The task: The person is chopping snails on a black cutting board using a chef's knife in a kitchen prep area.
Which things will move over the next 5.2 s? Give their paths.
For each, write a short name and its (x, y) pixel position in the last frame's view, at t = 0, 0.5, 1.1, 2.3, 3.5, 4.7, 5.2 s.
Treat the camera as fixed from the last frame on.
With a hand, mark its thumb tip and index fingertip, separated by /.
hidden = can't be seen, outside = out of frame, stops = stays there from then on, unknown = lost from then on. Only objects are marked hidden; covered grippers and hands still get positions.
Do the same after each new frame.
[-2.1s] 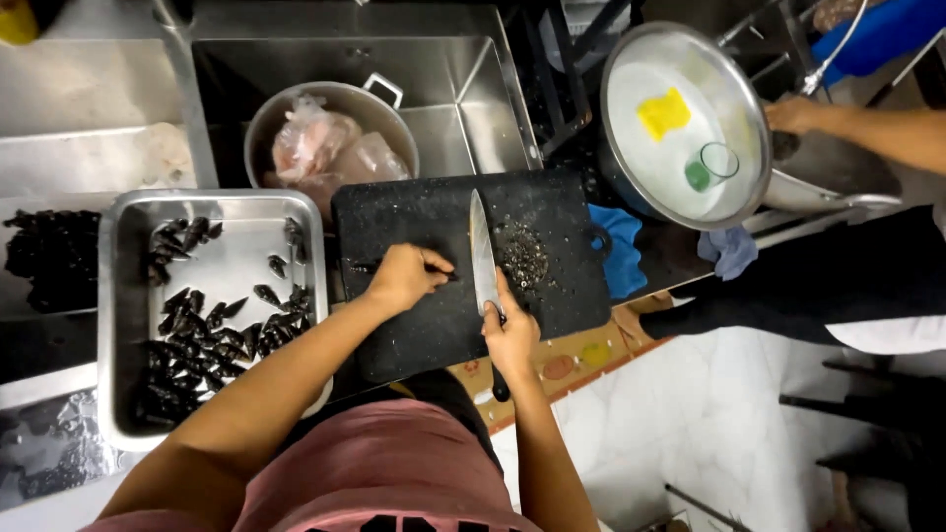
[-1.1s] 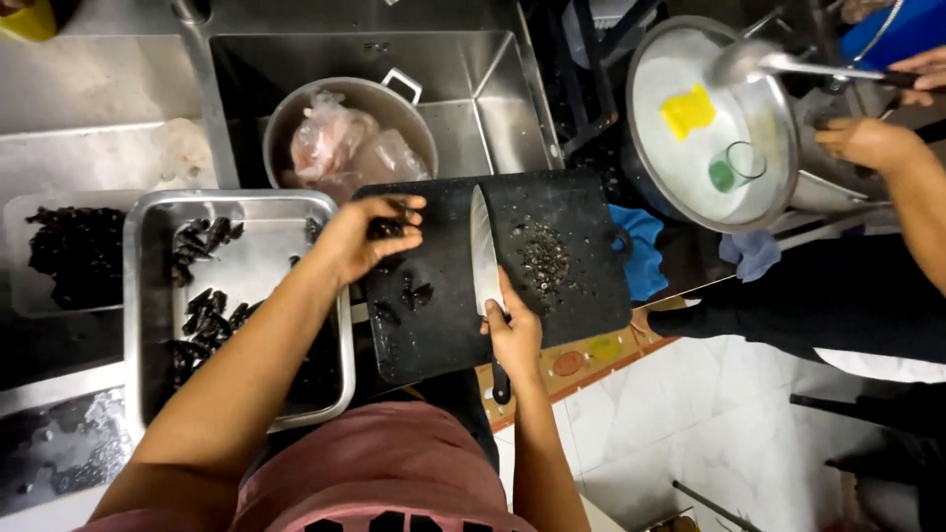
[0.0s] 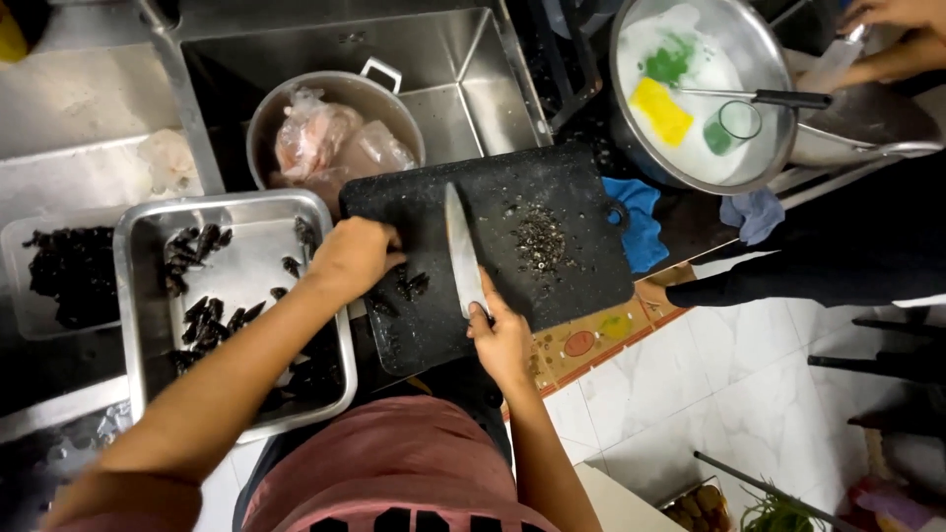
chef's knife: (466, 272) (496, 243) (460, 236) (469, 259) (470, 274) (476, 234) (469, 232)
small handful of black snails: (377, 251) (439, 272) (439, 273) (367, 238) (394, 270) (434, 272) (432, 271)
left hand: (398, 260)/(394, 255) (456, 279)/(458, 270) (455, 278)/(454, 278) (396, 227)/(401, 237) (403, 278)/(397, 278) (448, 277)/(444, 275) (444, 276)/(442, 273)
right hand: (473, 310)/(479, 271) (505, 286)/(504, 248) (476, 289)/(473, 248) (481, 292)/(483, 254) (481, 310)/(482, 273) (486, 280)/(489, 240) (470, 287)/(471, 244)

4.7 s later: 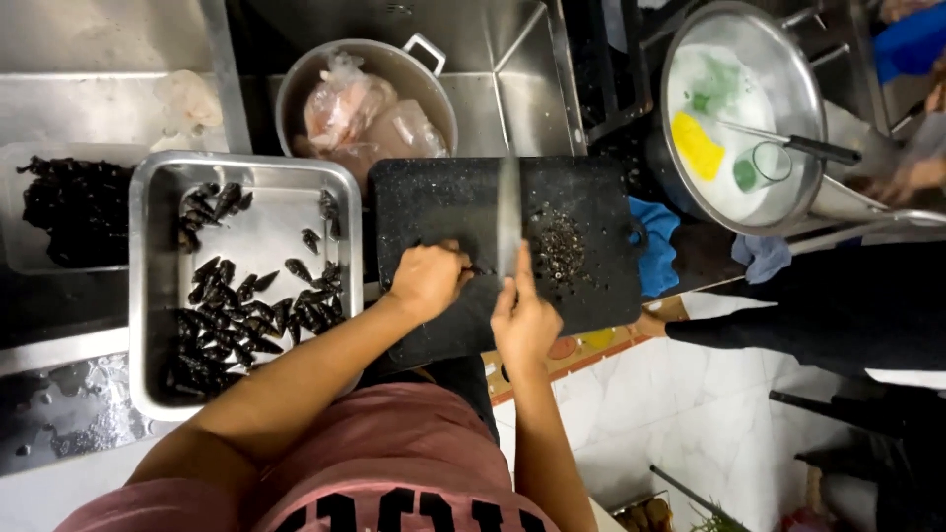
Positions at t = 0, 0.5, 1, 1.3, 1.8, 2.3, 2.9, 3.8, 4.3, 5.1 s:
chef's knife: (508, 236) (500, 233) (505, 247) (521, 255) (465, 246) (463, 247) (467, 278) (477, 263) (499, 268) (466, 250)
small handful of black snails: (455, 266) (453, 264) (413, 233) (435, 263) (435, 274) (436, 270) (29, 175) hidden hidden hidden
left hand: (469, 273)/(465, 270) (464, 272)/(462, 268) (428, 231)/(442, 226) (465, 269)/(454, 271) (448, 281)/(443, 282) (449, 282)/(443, 277) (51, 141)/(59, 170) (416, 256)/(408, 251) (464, 281)/(456, 269) (455, 286)/(453, 276)
right hand: (510, 284)/(520, 245) (491, 288)/(500, 245) (502, 295)/(511, 255) (527, 298)/(532, 261) (478, 294)/(482, 254) (472, 297)/(476, 259) (473, 299)/(480, 268) (482, 297)/(493, 266) (499, 299)/(513, 271) (469, 294)/(477, 256)

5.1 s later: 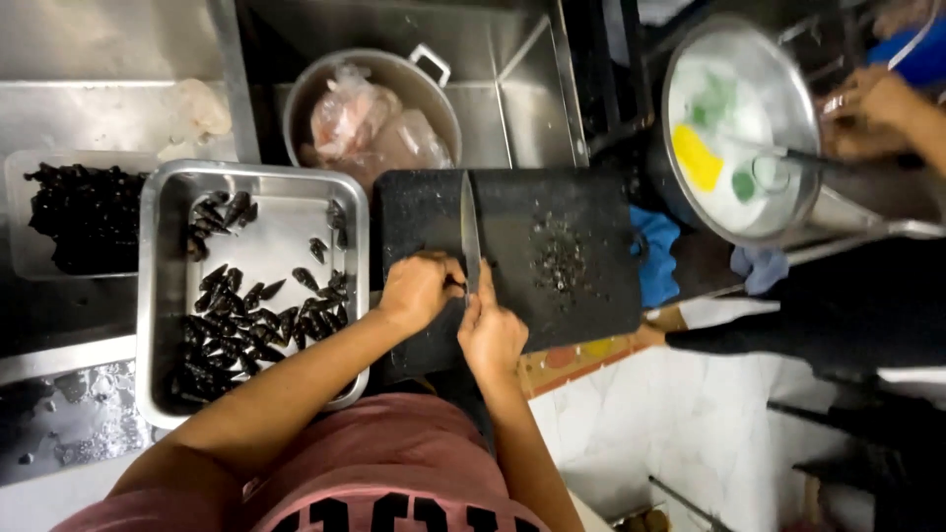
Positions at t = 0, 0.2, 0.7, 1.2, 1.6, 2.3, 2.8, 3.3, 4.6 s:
chef's knife: (471, 251) (481, 257) (523, 258) (482, 254) (460, 248) (466, 267) (456, 280) (522, 250) (501, 261)
left hand: (461, 287)/(459, 278) (462, 274)/(460, 264) (438, 305)/(437, 287) (450, 296)/(445, 282) (452, 294)/(447, 287) (388, 315)/(385, 314) (420, 312)/(400, 283) (461, 298)/(456, 270) (465, 291)/(453, 288)
right hand: (475, 294)/(483, 257) (486, 298)/(496, 262) (523, 305)/(530, 271) (488, 302)/(495, 266) (477, 301)/(481, 263) (476, 309)/(482, 271) (472, 332)/(475, 298) (526, 297)/(537, 262) (504, 298)/(518, 263)

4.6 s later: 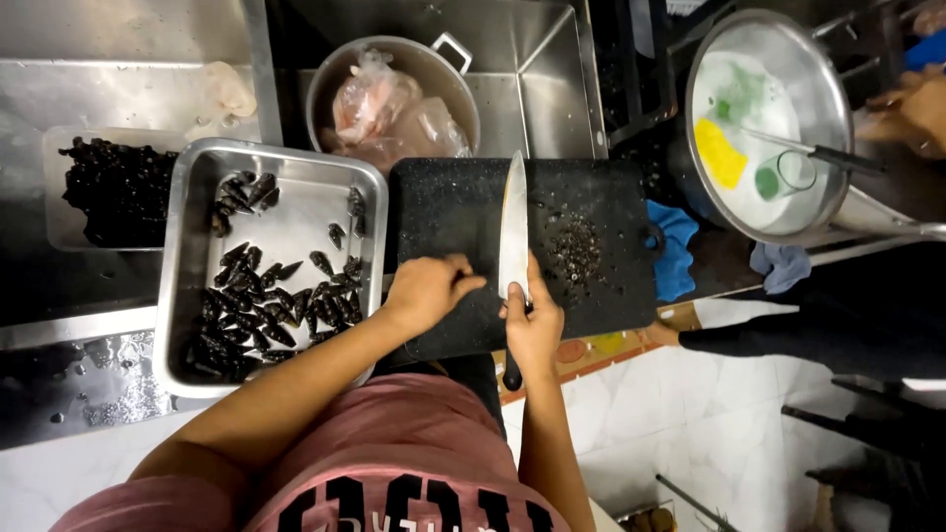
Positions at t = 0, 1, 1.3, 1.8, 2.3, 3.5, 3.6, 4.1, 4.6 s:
chef's knife: (513, 251) (487, 266) (487, 265) (485, 269) (482, 272) (528, 258) (558, 257) (572, 251) (547, 268)
rectangular steel tray of snails: (270, 267) (270, 267) (270, 267) (280, 284) (283, 296) (278, 271) stops
handful of black snails: (245, 198) (245, 198) (236, 198) (279, 198) (348, 239) (484, 255) (497, 264) (521, 259) (521, 259)
left hand: (476, 280)/(464, 276) (110, 129)/(53, 109) (283, 194)/(230, 166) (291, 198)/(290, 190) (377, 260)/(372, 235) (507, 249)/(503, 248) (522, 270)/(515, 259) (494, 253)/(495, 245) (525, 267)/(528, 256)
right hand: (514, 288)/(530, 254) (493, 293)/(507, 259) (494, 293)/(509, 260) (492, 297)/(507, 263) (489, 302)/(505, 267) (541, 305)/(539, 279) (566, 297)/(569, 262) (571, 290)/(591, 254) (544, 312)/(560, 278)

